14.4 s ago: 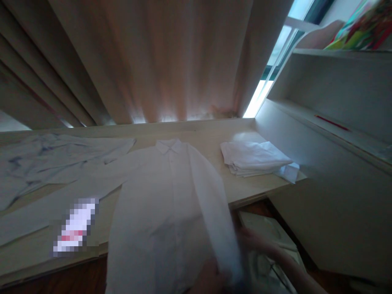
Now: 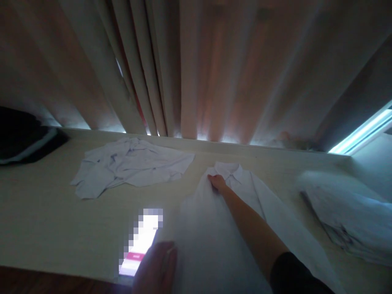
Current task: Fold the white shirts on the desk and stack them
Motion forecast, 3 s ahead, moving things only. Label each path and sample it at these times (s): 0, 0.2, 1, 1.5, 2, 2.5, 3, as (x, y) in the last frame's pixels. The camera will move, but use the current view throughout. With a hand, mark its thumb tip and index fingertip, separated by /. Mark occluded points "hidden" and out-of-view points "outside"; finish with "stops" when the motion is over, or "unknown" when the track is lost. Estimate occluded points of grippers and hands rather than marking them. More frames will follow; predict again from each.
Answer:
white long-sleeved collared shirt: (233, 237) (228, 231) (224, 231) (222, 231) stops
right hand: (209, 175)/(211, 181) (209, 173)/(210, 180) (210, 173)/(210, 174) (199, 181)/(201, 174) (271, 233)/(272, 216) (283, 272)/(280, 249) outside

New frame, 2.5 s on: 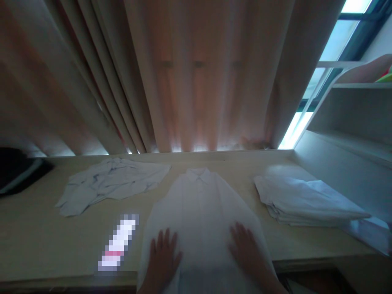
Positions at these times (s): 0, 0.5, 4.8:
left hand: (178, 251)/(175, 234) outside unknown
right hand: (231, 245)/(230, 229) outside/(245, 279) unknown

